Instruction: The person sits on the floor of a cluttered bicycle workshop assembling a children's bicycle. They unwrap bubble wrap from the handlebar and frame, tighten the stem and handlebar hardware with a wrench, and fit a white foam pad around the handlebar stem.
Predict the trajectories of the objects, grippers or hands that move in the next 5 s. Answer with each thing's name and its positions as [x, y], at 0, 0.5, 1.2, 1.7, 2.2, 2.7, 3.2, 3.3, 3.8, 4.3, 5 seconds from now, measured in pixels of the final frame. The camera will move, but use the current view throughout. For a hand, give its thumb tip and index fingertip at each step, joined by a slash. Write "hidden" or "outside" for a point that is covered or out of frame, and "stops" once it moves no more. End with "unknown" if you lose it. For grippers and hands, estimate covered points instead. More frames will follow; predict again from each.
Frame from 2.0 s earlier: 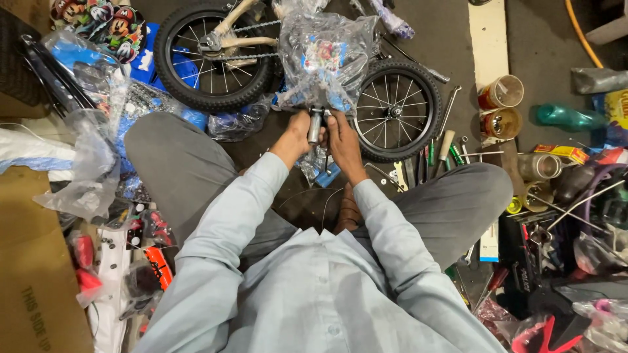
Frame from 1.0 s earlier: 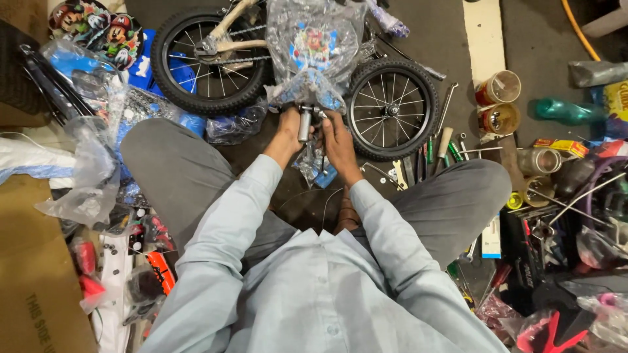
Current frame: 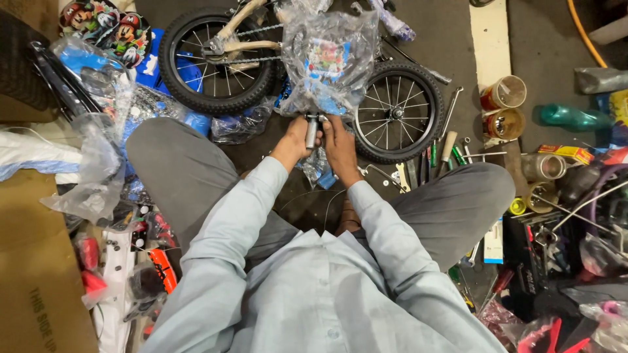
plastic-wrapped bicycle seat with backrest: [326, 75] [313, 58] [311, 69] [310, 62] [315, 60] [311, 64] [320, 56] [320, 58] [324, 91] [325, 147] [318, 169]
long silver offset ring wrench: [326, 164] [325, 172] [321, 172] [318, 172] [329, 147] [326, 144] [325, 135] [327, 137] [342, 151] [334, 199] [361, 128]
left hand: [307, 114]/[319, 118] [300, 99]/[307, 97] [300, 108]/[311, 115] [298, 103]/[302, 98] [304, 98]/[315, 106] [301, 99]/[319, 112] [308, 106]/[290, 94] [317, 114]/[301, 87] [340, 113]/[321, 81] [330, 171]/[318, 149] [327, 188]/[311, 165]
right hand: [325, 122]/[324, 113] [327, 123]/[320, 124] [322, 114]/[318, 106] [328, 119]/[323, 116] [333, 115]/[327, 107] [331, 107]/[326, 100] [333, 100]/[325, 96] [335, 96]/[327, 92] [341, 166]/[337, 145] [322, 209]/[331, 192] [355, 126]/[346, 143]

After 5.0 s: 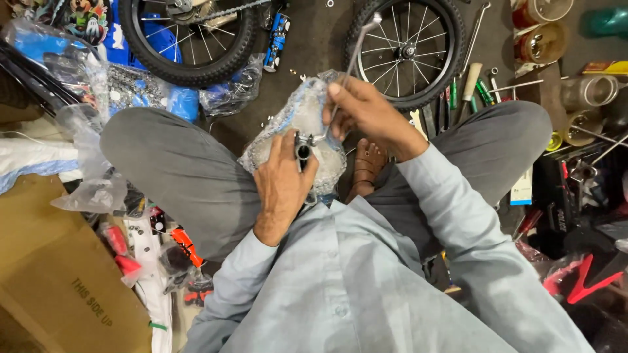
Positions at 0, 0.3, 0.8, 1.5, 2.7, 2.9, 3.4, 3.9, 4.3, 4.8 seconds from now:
plastic-wrapped bicycle seat with backrest: [302, 133] [304, 132] [303, 129] [304, 133] [307, 138] [308, 135] [305, 139] [301, 134] [304, 97] [306, 94]
long silver offset ring wrench: [345, 78] [360, 118] [323, 199] [326, 196] [337, 203] [339, 201] [345, 186] [364, 59] [367, 145] [343, 157]
left hand: [314, 154]/[294, 129] [317, 157]/[298, 130] [316, 154]/[295, 128] [317, 158]/[296, 134] [325, 163]/[302, 133] [329, 166]/[306, 132] [329, 163]/[305, 134] [322, 149]/[295, 124] [334, 126]/[302, 94] [331, 115]/[300, 87]
right hand: [336, 77]/[329, 99] [346, 120]/[341, 128] [313, 197]/[319, 183] [307, 214]/[323, 191] [326, 230]/[335, 204] [323, 230]/[330, 210] [328, 193]/[339, 178] [361, 29]/[354, 64] [364, 142]/[358, 132] [329, 170]/[338, 157]

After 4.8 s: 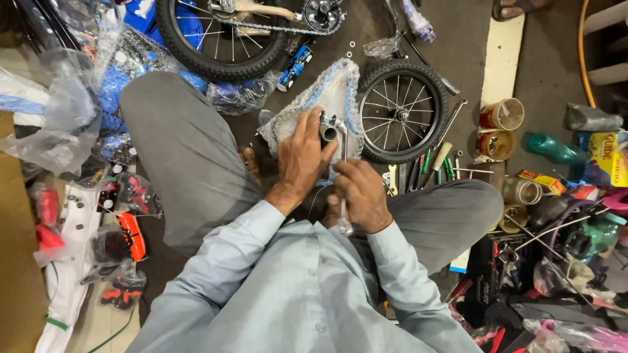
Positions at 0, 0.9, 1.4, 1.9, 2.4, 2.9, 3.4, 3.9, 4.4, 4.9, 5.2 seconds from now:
plastic-wrapped bicycle seat with backrest: [320, 114] [330, 128] [331, 126] [330, 122] [332, 119] [334, 125] [331, 127] [332, 123] [333, 121] [332, 128] [334, 132]
long silver offset ring wrench: [343, 176] [380, 88] [372, 195] [341, 188] [343, 183] [383, 155] [418, 118] [342, 191] [343, 184] [368, 170] [387, 97]
left hand: [335, 139]/[317, 106] [343, 158]/[329, 122] [342, 156]/[327, 120] [342, 148]/[328, 116] [345, 146]/[330, 115] [346, 154]/[333, 119] [341, 156]/[330, 123] [343, 152]/[330, 121] [347, 149]/[332, 117] [346, 155]/[331, 120] [345, 158]/[335, 125]
right hand: [327, 185]/[339, 175] [403, 52]/[387, 83] [360, 190]/[365, 182] [323, 208]/[333, 193] [323, 211]/[335, 194] [368, 152]/[370, 151] [414, 107]/[397, 129] [327, 207]/[333, 198] [325, 212]/[335, 198] [354, 171]/[362, 165] [406, 57]/[393, 83]

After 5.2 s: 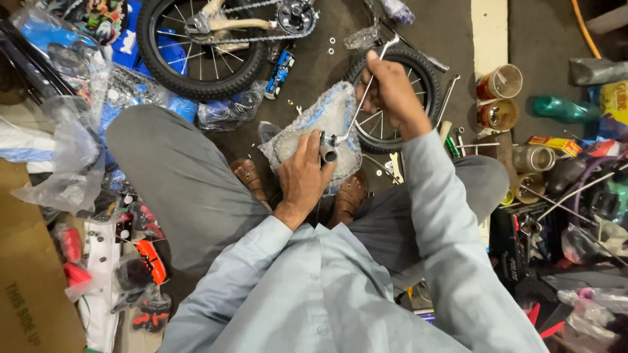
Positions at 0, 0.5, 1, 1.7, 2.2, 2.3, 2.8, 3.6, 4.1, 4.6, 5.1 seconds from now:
long silver offset ring wrench: [365, 92] [376, 155] [341, 188] [367, 113] [354, 87] [361, 86] [342, 195] [335, 187] [364, 94] [374, 91] [336, 195]
left hand: [335, 159]/[318, 129] [329, 153]/[311, 125] [330, 153]/[313, 126] [329, 151]/[313, 125] [328, 150]/[316, 127] [328, 153]/[314, 129] [331, 153]/[314, 126] [328, 146]/[311, 124] [329, 146]/[314, 125] [327, 149]/[313, 127] [332, 152]/[316, 126]
right hand: [376, 49]/[369, 78] [379, 151]/[369, 152] [325, 208]/[336, 191] [369, 105]/[355, 114] [373, 42]/[360, 72] [373, 49]/[361, 79] [329, 205]/[341, 196] [316, 208]/[331, 188] [373, 66]/[359, 97] [382, 57]/[368, 94] [321, 215]/[330, 204]

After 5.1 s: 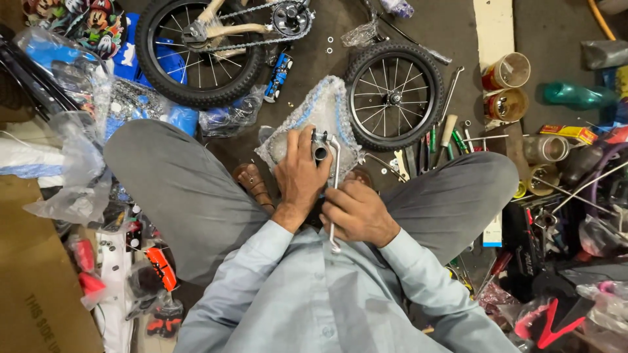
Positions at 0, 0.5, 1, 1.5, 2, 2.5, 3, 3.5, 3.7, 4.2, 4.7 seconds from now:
plastic-wrapped bicycle seat with backrest: [316, 129] [313, 127] [315, 128] [313, 128] [314, 125] [322, 101] [393, 81] [385, 75] [384, 72] [384, 69] [572, 39]
long silver offset ring wrench: [335, 194] [327, 187] [329, 195] [358, 154] [367, 115] [366, 226] hidden hidden hidden hidden [482, 65]
left hand: [330, 151]/[312, 126] [329, 146]/[310, 123] [328, 144]/[311, 123] [327, 147]/[310, 123] [328, 147]/[313, 124] [342, 168]/[319, 153] [346, 201]/[337, 153] [334, 160]/[328, 150] [331, 159]/[326, 150] [334, 142]/[328, 132] [313, 73]/[306, 46]
right hand: [320, 215]/[328, 204] [330, 212]/[323, 201] [314, 217]/[322, 202] [340, 147]/[346, 148] [362, 97]/[355, 116] [364, 167]/[351, 184] [392, 74]/[370, 70] [384, 88]/[377, 78] [381, 87]/[372, 83] [379, 86]/[377, 83] [527, 41]/[505, 44]

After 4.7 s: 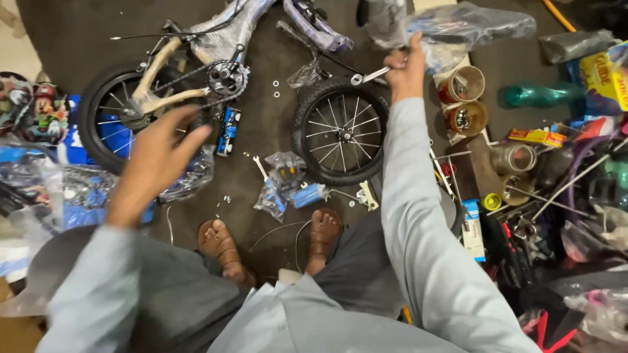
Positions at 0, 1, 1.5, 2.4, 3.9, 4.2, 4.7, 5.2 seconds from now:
plastic-wrapped bicycle seat with backrest: [453, 27] [414, 25] [387, 38] stops
long silver offset ring wrench: [379, 74] [365, 90] [329, 127] [249, 209] stops
small black spoked bicycle wheel: [344, 134] [344, 134] [344, 134] [347, 116] [334, 140] stops
black handlebar with wrapped ends: [324, 57] [324, 57] [324, 57] [324, 57] [269, 55] [254, 60] [216, 184] [200, 204]
left hand: [208, 134]/[196, 108] [177, 178]/[163, 155] [203, 159]/[190, 133] [201, 160]/[189, 136] [175, 159]/[160, 131] [161, 150]/[149, 128] [159, 137]/[166, 123] [147, 154]/[183, 167]
right hand: [425, 31]/[408, 37] [380, 50]/[372, 55] [263, 187]/[268, 183] [347, 122]/[351, 124] [274, 95]/[279, 78] [266, 104]/[271, 86] [262, 199]/[257, 180] [246, 195]/[246, 179]

